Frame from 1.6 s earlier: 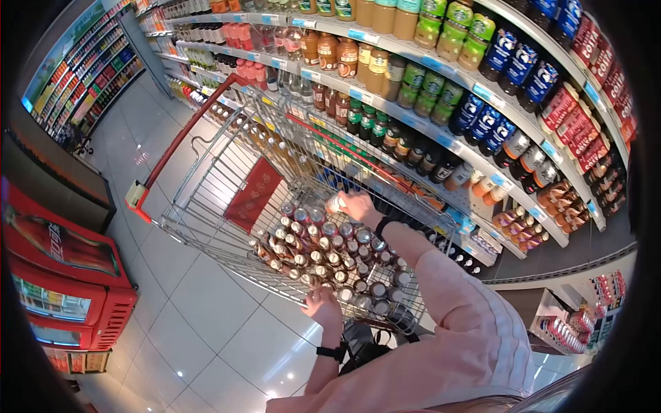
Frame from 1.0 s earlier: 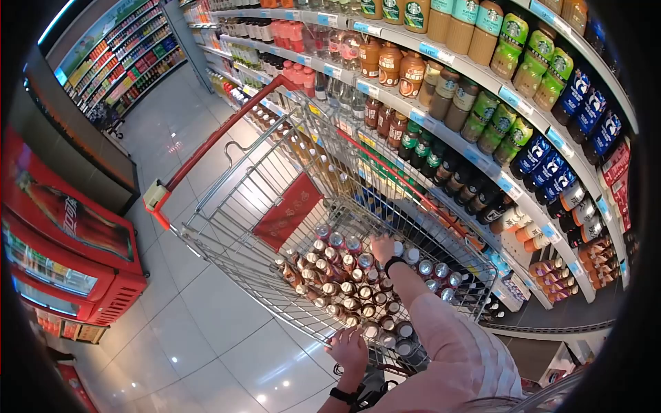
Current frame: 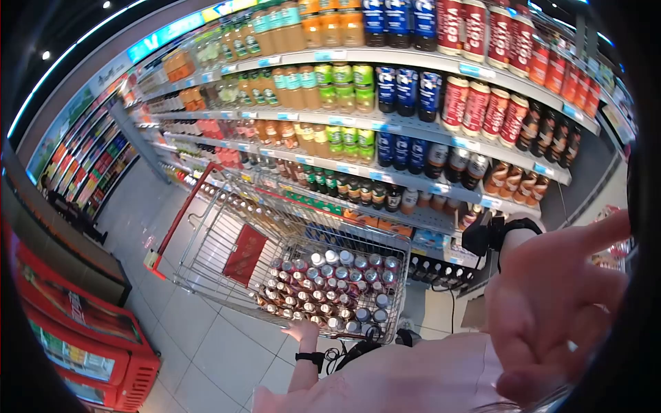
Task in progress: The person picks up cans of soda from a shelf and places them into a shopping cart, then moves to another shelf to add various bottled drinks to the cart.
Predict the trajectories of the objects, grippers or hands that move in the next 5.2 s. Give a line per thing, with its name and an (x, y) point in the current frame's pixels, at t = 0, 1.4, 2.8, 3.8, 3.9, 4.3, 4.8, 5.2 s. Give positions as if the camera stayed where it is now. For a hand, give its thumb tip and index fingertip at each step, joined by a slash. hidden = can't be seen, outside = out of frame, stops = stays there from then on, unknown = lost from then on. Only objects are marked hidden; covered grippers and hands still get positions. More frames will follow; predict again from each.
wire shopping cart with red handle: (289, 263) (299, 262) (274, 274) (264, 267) (265, 264) (273, 268) (296, 268) (303, 265)
white-capped orange coffee bottle: hidden (409, 200) (299, 248) (303, 251) stops
right hand: (476, 359)/(494, 363) (409, 186)/(410, 187) (304, 248)/(303, 237) (301, 256)/(301, 248) (301, 255)/(300, 247) (306, 258)/(301, 254) (421, 217)/(420, 204) (449, 202)/(453, 196)

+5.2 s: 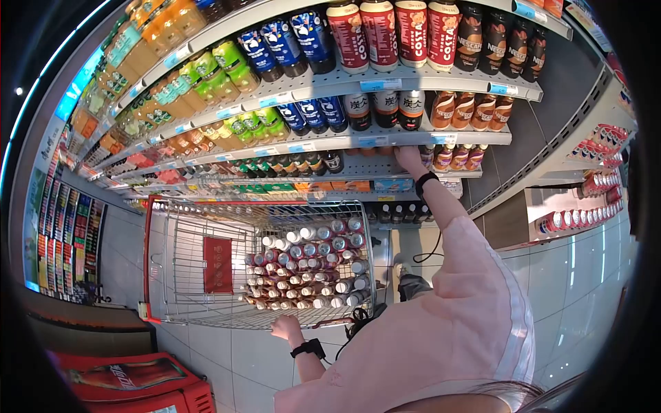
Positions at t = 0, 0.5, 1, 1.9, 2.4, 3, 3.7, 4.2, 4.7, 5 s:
wire shopping cart with red handle: (263, 263) (265, 260) (264, 261) (245, 272) (261, 275) (265, 269) (240, 270) (224, 270) (225, 262) (227, 262)
white-capped orange coffee bottle: hidden hidden hidden (381, 233) (394, 296) (418, 313) (264, 285) (242, 248) (263, 243) (262, 244)
left hand: (288, 317)/(286, 320) (289, 318)/(287, 320) (288, 319)/(288, 320) (291, 314)/(287, 316) (291, 315)/(286, 315) (291, 311)/(281, 311) (209, 309)/(209, 308) (204, 307)/(205, 307) stops
right hand: (395, 147)/(398, 137) (396, 134)/(397, 129) (398, 141)/(398, 135) (382, 232)/(384, 220) (385, 312)/(389, 300) (415, 326)/(418, 316) (249, 299)/(244, 287) (237, 254)/(232, 246) (257, 245)/(255, 239) (255, 248)/(254, 244)

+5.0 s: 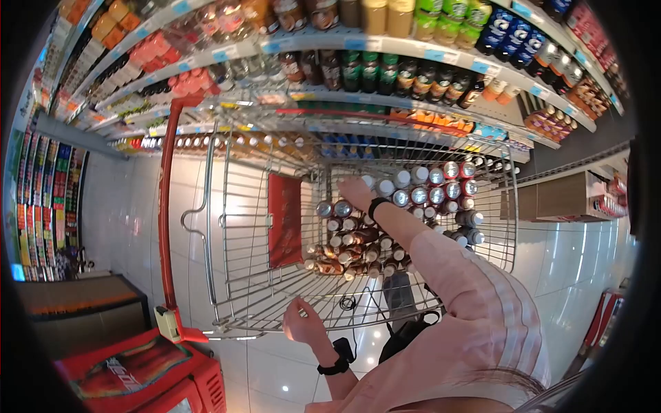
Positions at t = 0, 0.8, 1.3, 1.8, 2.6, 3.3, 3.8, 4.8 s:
wire shopping cart with red handle: (341, 217) (368, 212) (376, 202) (367, 210) (359, 227) (325, 243) (332, 217) (362, 214)
white-capped orange coffee bottle: hidden hidden (507, 115) (517, 112) (520, 179) (325, 200) (325, 190) (324, 185)
left hand: (300, 300)/(299, 301) (300, 302)/(297, 303) (314, 301)/(305, 303) (299, 301)/(298, 304) (300, 301)/(300, 302) (301, 303)/(301, 304) (301, 298)/(300, 299) (298, 294)/(298, 297)
right hand: (347, 192)/(344, 187) (513, 111)/(517, 100) (505, 93)/(509, 87) (522, 106)/(529, 99) (534, 169)/(541, 152) (333, 203)/(325, 190) (325, 193)/(320, 189) (435, 149)/(431, 132)

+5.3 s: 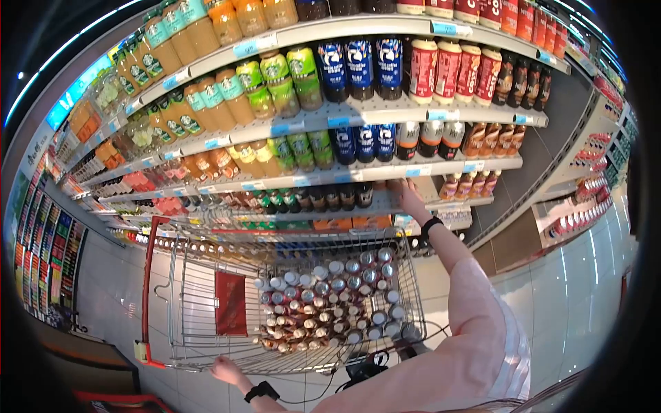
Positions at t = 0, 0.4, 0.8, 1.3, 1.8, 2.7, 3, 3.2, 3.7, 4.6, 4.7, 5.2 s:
wire shopping cart with red handle: (284, 299) (285, 295) (282, 298) (278, 297) (269, 308) (224, 310) (230, 304) (236, 298) (256, 300) (283, 303) stops
white-capped orange coffee bottle: hidden hidden hidden (417, 191) (394, 226) (258, 270) stops
right hand: (402, 196)/(402, 179) (393, 182)/(398, 175) (393, 184)/(394, 177) (420, 187)/(430, 179) (387, 213)/(397, 194) (257, 271)/(252, 263) (264, 271)/(258, 265) (265, 273)/(259, 265) (278, 279)/(275, 274) (382, 190)/(384, 188) (378, 187)/(383, 182) (377, 179)/(378, 172)

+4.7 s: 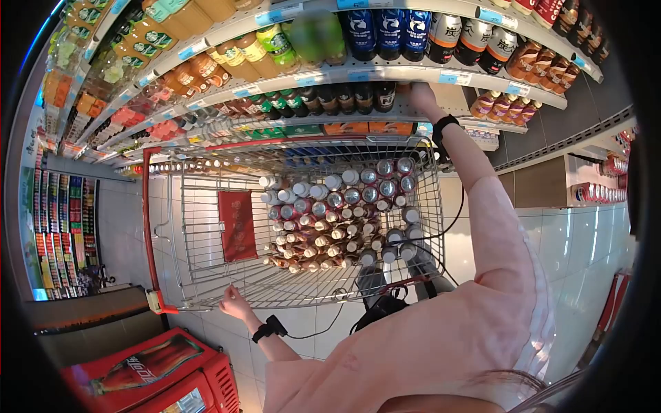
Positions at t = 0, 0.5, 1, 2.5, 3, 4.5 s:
wire shopping cart with red handle: (294, 222) (297, 222) (295, 221) (231, 238) (235, 229) (293, 228)
white-capped orange coffee bottle: hidden hidden (423, 96) (277, 177) (286, 177) (283, 176)
right hand: (403, 90)/(408, 84) (401, 81)/(402, 72) (426, 95)/(431, 85) (273, 181)/(266, 175) (284, 183)/(278, 177) (425, 181)/(434, 178)

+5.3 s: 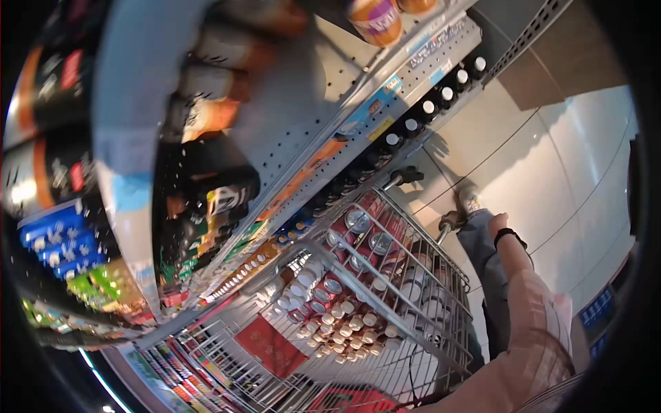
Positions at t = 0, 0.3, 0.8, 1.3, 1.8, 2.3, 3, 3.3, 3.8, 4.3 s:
wire shopping cart with red handle: (325, 320) (328, 313) (321, 319) (316, 321) (315, 327) (302, 338) (267, 376) (264, 377) (264, 373) (269, 367)
white-capped orange coffee bottle: hidden hidden hidden hidden hidden (171, 262) (239, 356) (259, 320) (263, 305) (242, 343)
left hand: (292, 390)/(276, 393) (282, 387)/(266, 390) (293, 395)/(280, 398) (314, 409)/(303, 410) (309, 411)/outside (313, 409)/(300, 411) (308, 405)/(303, 400) (306, 406)/(300, 402) (304, 406)/(299, 403) (311, 404)/(308, 400)
right hand: (488, 227)/(490, 227) (452, 245)/(452, 241) (386, 155)/(343, 141) (262, 11)/outside (278, 1)/outside (258, 177)/(215, 168) (255, 340)/(243, 338) (271, 305)/(262, 302) (277, 290)/(265, 290) (252, 346)/(246, 339)

